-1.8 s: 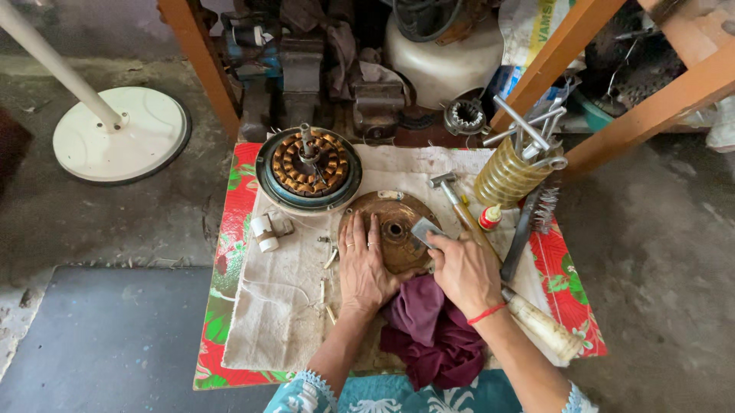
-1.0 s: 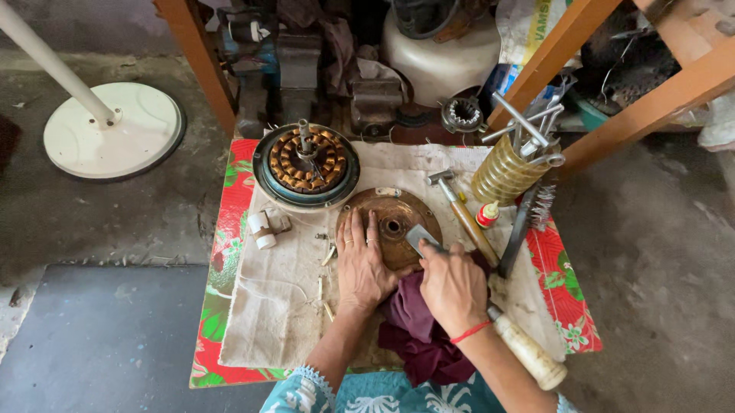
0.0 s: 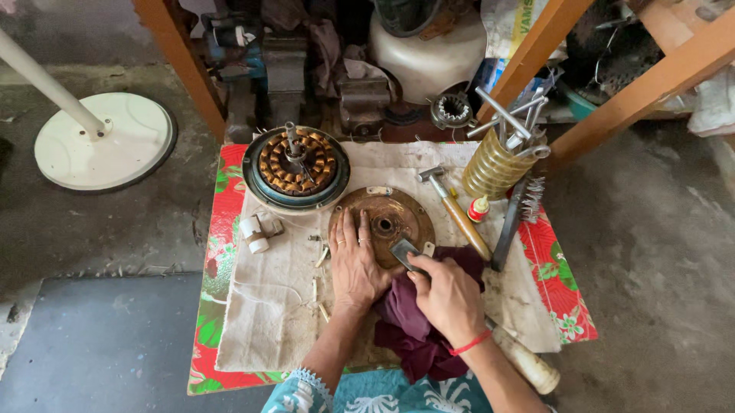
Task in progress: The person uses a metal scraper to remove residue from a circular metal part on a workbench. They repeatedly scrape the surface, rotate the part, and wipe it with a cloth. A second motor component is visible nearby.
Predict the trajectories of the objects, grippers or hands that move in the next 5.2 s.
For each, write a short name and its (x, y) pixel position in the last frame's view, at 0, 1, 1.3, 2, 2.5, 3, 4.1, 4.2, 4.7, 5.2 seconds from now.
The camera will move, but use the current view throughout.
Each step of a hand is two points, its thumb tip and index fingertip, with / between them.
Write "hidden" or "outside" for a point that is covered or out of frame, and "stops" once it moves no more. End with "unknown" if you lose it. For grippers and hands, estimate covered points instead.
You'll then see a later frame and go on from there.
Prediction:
flat metal scraper with cream handle: (477, 314) (489, 302) (492, 308) (463, 286) (466, 280) (466, 280) (466, 280) (466, 280) (483, 273) (498, 298)
right hand: (415, 276)/(415, 258) (430, 255)/(431, 240) (435, 262)/(436, 246) (424, 241)/(426, 224) (467, 244)/(472, 238) (448, 223)/(453, 229) (670, 312)/(674, 307) (564, 284)/(570, 270) (462, 253)/(466, 235) (455, 267)/(455, 244)

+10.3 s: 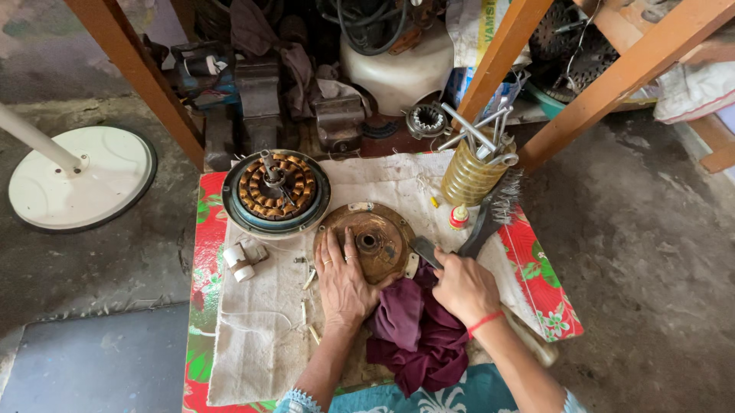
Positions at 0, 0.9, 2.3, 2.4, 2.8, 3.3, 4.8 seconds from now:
flat metal scraper with cream handle: (485, 302) (482, 296) (484, 293) (480, 288) (482, 288) (488, 271) (486, 309)
right hand: (439, 274)/(438, 250) (439, 272)/(433, 244) (439, 265)/(437, 243) (435, 260)/(433, 239) (434, 257)/(434, 241) (439, 250)/(437, 241) (444, 286)/(446, 257)

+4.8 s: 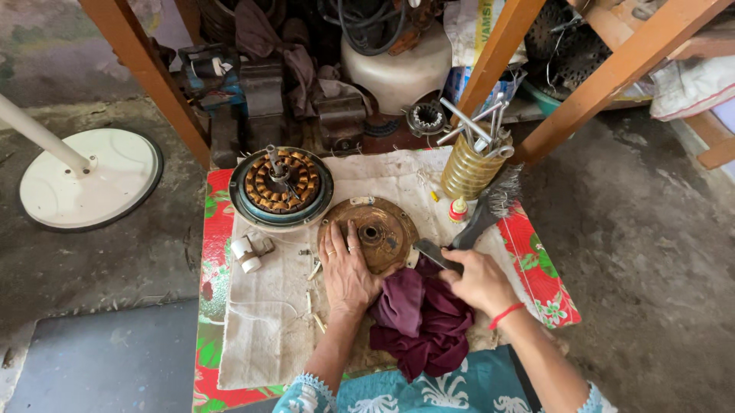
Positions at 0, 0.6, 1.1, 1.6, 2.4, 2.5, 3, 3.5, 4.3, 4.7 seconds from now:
flat metal scraper with cream handle: (485, 297) (460, 292) (464, 290) (463, 305) (441, 264) (440, 257) (431, 252) (432, 257) (433, 268) (431, 272)
left hand: (402, 265)/(345, 220) (401, 266)/(344, 219) (385, 245)/(346, 218) (443, 283)/(449, 246) (412, 249)/(420, 227) (410, 245)/(417, 223) (412, 246)/(412, 217) (410, 247)/(415, 222) (409, 248)/(417, 226) (408, 260)/(420, 231)
right hand: (444, 276)/(445, 248) (436, 254)/(432, 265) (445, 266)/(447, 245) (452, 280)/(443, 267) (465, 299)/(457, 280) (465, 286)/(455, 271) (453, 285)/(447, 269) (451, 287)/(445, 270) (452, 304)/(448, 287) (449, 306)/(446, 288)

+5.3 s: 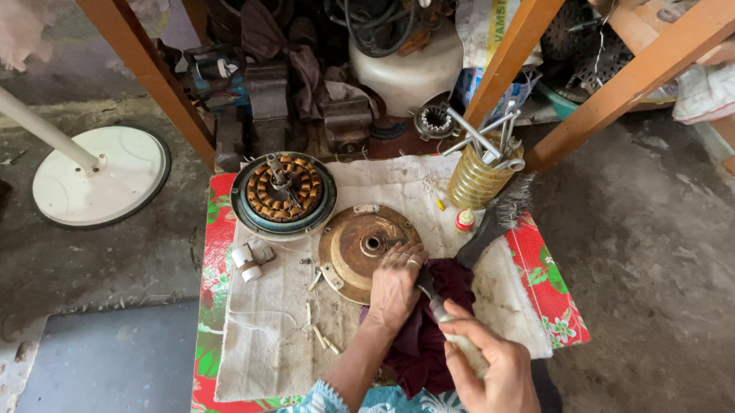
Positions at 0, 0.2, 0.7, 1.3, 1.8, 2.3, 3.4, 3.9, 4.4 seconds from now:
flat metal scraper with cream handle: (435, 303) (433, 285) (432, 286) (442, 301) (440, 305) (441, 300) (443, 294) (440, 304) (438, 303)
right hand: (454, 338)/(448, 320) (450, 322)/(447, 303) (447, 325)/(444, 307) (457, 340)/(452, 322) (458, 345)/(453, 326) (458, 340)/(455, 322) (465, 339)/(460, 320) (460, 344)/(455, 324) (456, 342)/(451, 322)

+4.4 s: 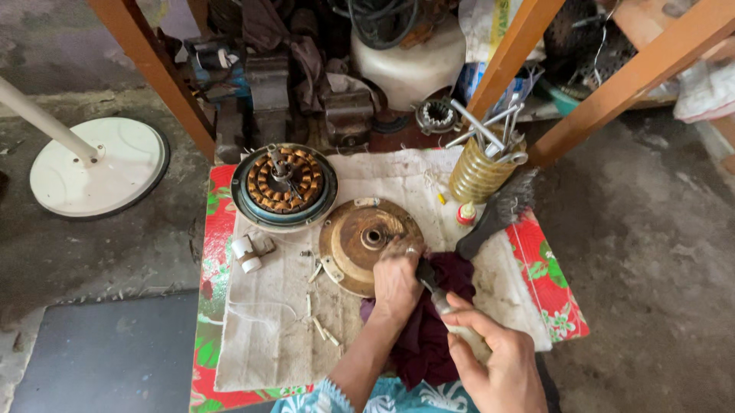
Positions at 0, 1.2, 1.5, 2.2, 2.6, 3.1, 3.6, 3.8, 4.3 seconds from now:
flat metal scraper with cream handle: (438, 295) (433, 276) (437, 293) (437, 280) (437, 278) (445, 294) (443, 290) (442, 280) (442, 281)
right hand: (455, 333)/(450, 313) (449, 309)/(444, 291) (455, 332)/(452, 314) (457, 322)/(453, 303) (458, 318)/(454, 300) (461, 329)/(457, 308) (463, 330)/(457, 311) (462, 317)/(457, 299) (464, 322)/(460, 305)

